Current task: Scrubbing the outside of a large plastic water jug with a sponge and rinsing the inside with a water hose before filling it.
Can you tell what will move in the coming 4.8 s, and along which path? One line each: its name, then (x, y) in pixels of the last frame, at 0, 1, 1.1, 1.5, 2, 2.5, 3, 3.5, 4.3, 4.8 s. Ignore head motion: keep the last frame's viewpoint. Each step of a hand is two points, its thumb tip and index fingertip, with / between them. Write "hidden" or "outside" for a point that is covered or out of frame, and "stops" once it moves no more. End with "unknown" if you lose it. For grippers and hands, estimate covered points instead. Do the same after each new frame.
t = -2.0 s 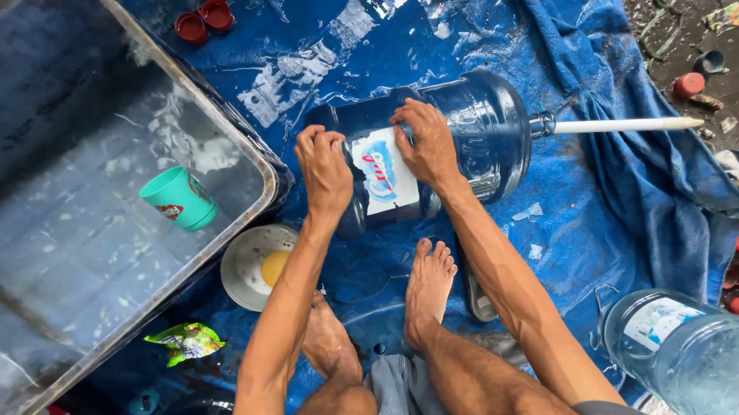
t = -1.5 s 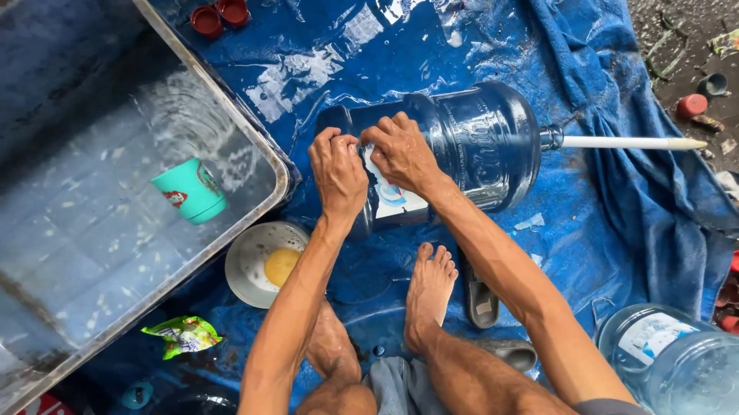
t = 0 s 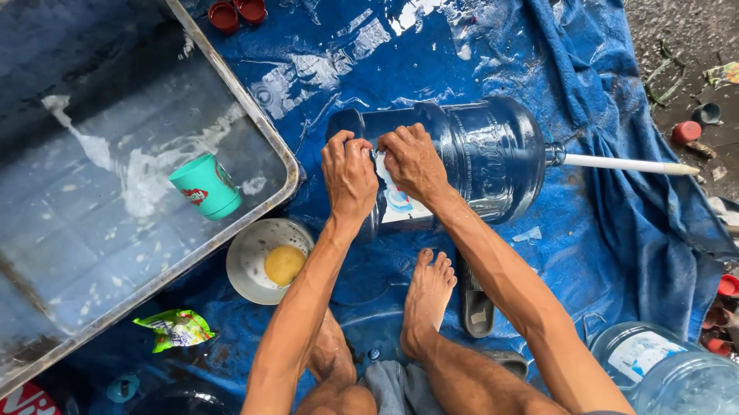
right hand: (389, 149)/(384, 152) (393, 154)/(391, 152) (393, 154)/(392, 150) (395, 155)/(390, 154) (397, 154)/(390, 151) (401, 155)/(395, 152) (399, 157)/(396, 156) (396, 151)/(392, 148) stops

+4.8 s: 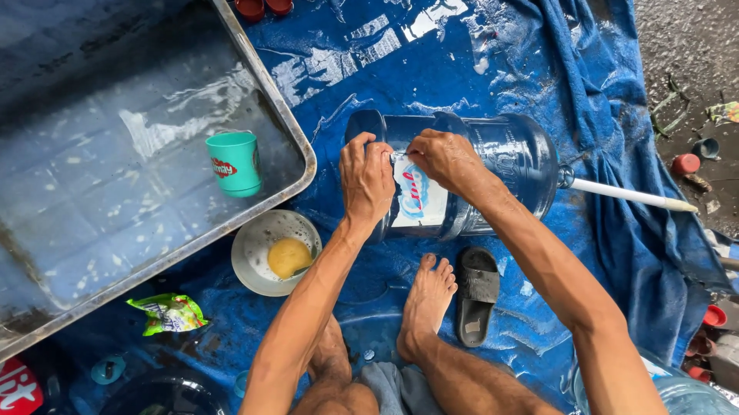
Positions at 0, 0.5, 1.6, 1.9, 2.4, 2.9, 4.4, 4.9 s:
large blue plastic water jug: (455, 175) (454, 175) (453, 176) (454, 175) (455, 181) (458, 165) (505, 82) (451, 98)
long white pipe scrubbing stick: (625, 194) (625, 194) (625, 194) (625, 194) (625, 194) (625, 194) (625, 194) outside
left hand: (382, 154)/(389, 154) (382, 154)/(389, 154) (381, 153)/(387, 155) (370, 148)/(380, 153) (178, 165)/(188, 176) (421, 171)/(417, 145) (237, 98)/(246, 114) outside
right hand: (413, 156)/(412, 153) (411, 151)/(417, 155) (409, 160)/(413, 150) (408, 157)/(415, 155) (414, 178)/(414, 159) (438, 154)/(452, 127) outside outside

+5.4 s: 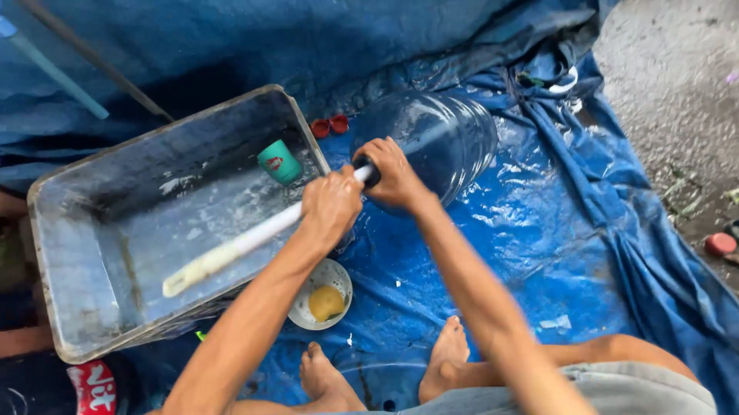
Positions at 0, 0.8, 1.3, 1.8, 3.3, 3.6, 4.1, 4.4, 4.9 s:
large blue plastic water jug: (425, 150) (456, 165) (449, 167) (452, 166) (444, 152) (446, 149) (461, 151) stops
long white pipe scrubbing stick: (283, 220) (369, 302) (373, 302) (377, 311) (378, 300) (374, 299) (381, 313) (382, 314) (377, 309)
left hand: (363, 186)/(348, 180) (371, 322)/(369, 333) (394, 287)/(392, 309) (393, 291)/(398, 317) (381, 310)/(377, 324) (379, 303)/(380, 328) (382, 307)/(385, 338) (383, 311)/(385, 343) (383, 314)/(382, 340)
right hand: (363, 191)/(357, 161) (406, 232)/(397, 225) (402, 242)/(394, 236) (406, 238)/(397, 233) (405, 223)/(392, 221) (406, 220)/(395, 222) (425, 221)/(409, 218) (429, 223)/(413, 220) (419, 219)/(410, 221)

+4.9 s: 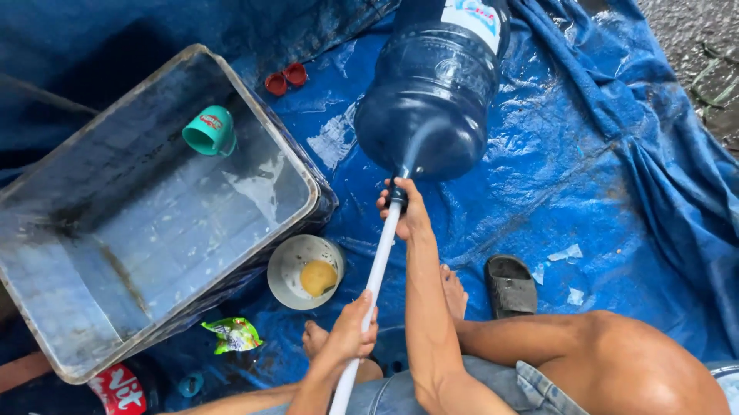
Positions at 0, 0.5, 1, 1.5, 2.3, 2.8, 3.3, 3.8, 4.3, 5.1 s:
large blue plastic water jug: (432, 85) (450, 85) (445, 87) (432, 82) (419, 96) (421, 93) (420, 97) (428, 99) (429, 92) (416, 100)
long white pipe scrubbing stick: (376, 274) (390, 263) (382, 268) (381, 266) (373, 276) (377, 265) (379, 264) (378, 277) (374, 264) (372, 273)
left hand: (371, 292)/(375, 318) (378, 294)/(385, 324) (369, 288)/(377, 320) (376, 282)/(379, 311) (369, 266)/(378, 297) (375, 278)/(375, 301) (384, 270)/(385, 289) (375, 280)/(376, 310) (376, 278)/(374, 302) (388, 287)/(378, 280)
right hand: (396, 180)/(388, 183) (417, 178)/(399, 175) (400, 180)/(394, 183) (385, 180)/(383, 190) (377, 196)/(376, 192) (378, 200)/(378, 193) (378, 211)/(378, 202) (380, 206)/(378, 197) (380, 204)/(378, 197) (369, 216)/(370, 214)

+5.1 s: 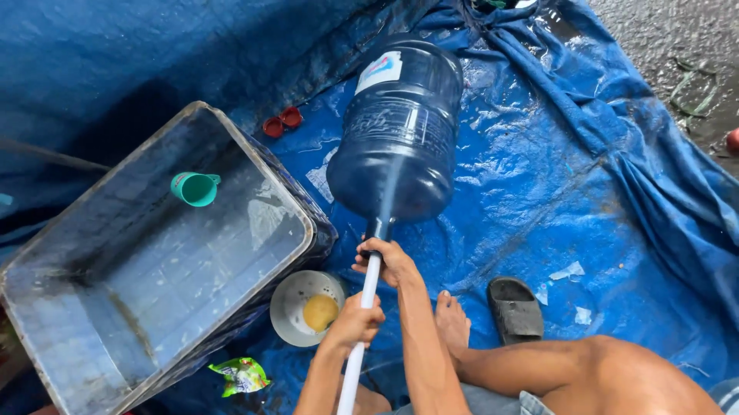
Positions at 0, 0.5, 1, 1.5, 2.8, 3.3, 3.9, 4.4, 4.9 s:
large blue plastic water jug: (396, 133) (383, 130) (388, 127) (386, 126) (394, 130) (399, 117) (411, 111) (407, 118) (399, 124)
long white pipe scrubbing stick: (366, 302) (367, 289) (364, 288) (362, 296) (369, 301) (370, 283) (379, 280) (376, 290) (377, 297)
left hand: (383, 315)/(372, 309) (380, 299)/(373, 296) (359, 303)/(370, 318) (354, 290)/(366, 317) (361, 293)/(374, 324) (368, 309)/(378, 324) (374, 312)/(380, 337) (370, 312)/(376, 344) (371, 299)/(380, 324)
right hand: (361, 246)/(362, 243) (348, 236)/(355, 241) (353, 225)/(351, 236) (351, 228)/(352, 236) (363, 225)/(363, 233) (368, 218)/(368, 218) (375, 210)/(376, 216) (376, 214)/(374, 216) (371, 228)/(368, 231)

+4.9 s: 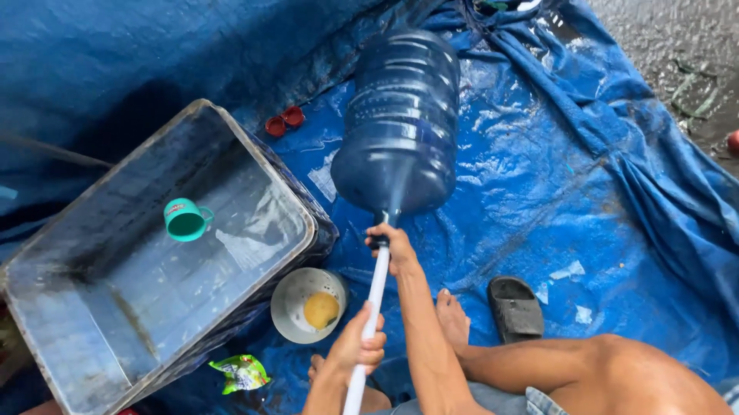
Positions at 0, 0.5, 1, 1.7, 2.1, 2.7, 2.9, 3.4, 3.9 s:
large blue plastic water jug: (398, 124) (399, 115) (399, 109) (392, 111) (394, 114) (392, 128) (391, 122) (396, 130) (392, 139)
long white pipe scrubbing stick: (375, 297) (375, 290) (370, 281) (363, 281) (369, 282) (366, 287) (367, 290) (373, 296) (384, 302)
left hand: (369, 299)/(378, 325) (366, 308)/(373, 333) (370, 320)/(366, 340) (368, 322)/(358, 342) (366, 306)/(367, 326) (371, 302)/(366, 317) (365, 291)/(370, 313) (372, 327)/(375, 337) (393, 351)/(377, 331)
right hand: (369, 228)/(366, 232) (371, 215)/(368, 219) (368, 213)/(369, 216) (365, 212)/(366, 211) (365, 214)/(365, 213) (359, 226)/(358, 230) (361, 223)/(359, 221) (368, 226)/(367, 225) (385, 178)/(371, 191)

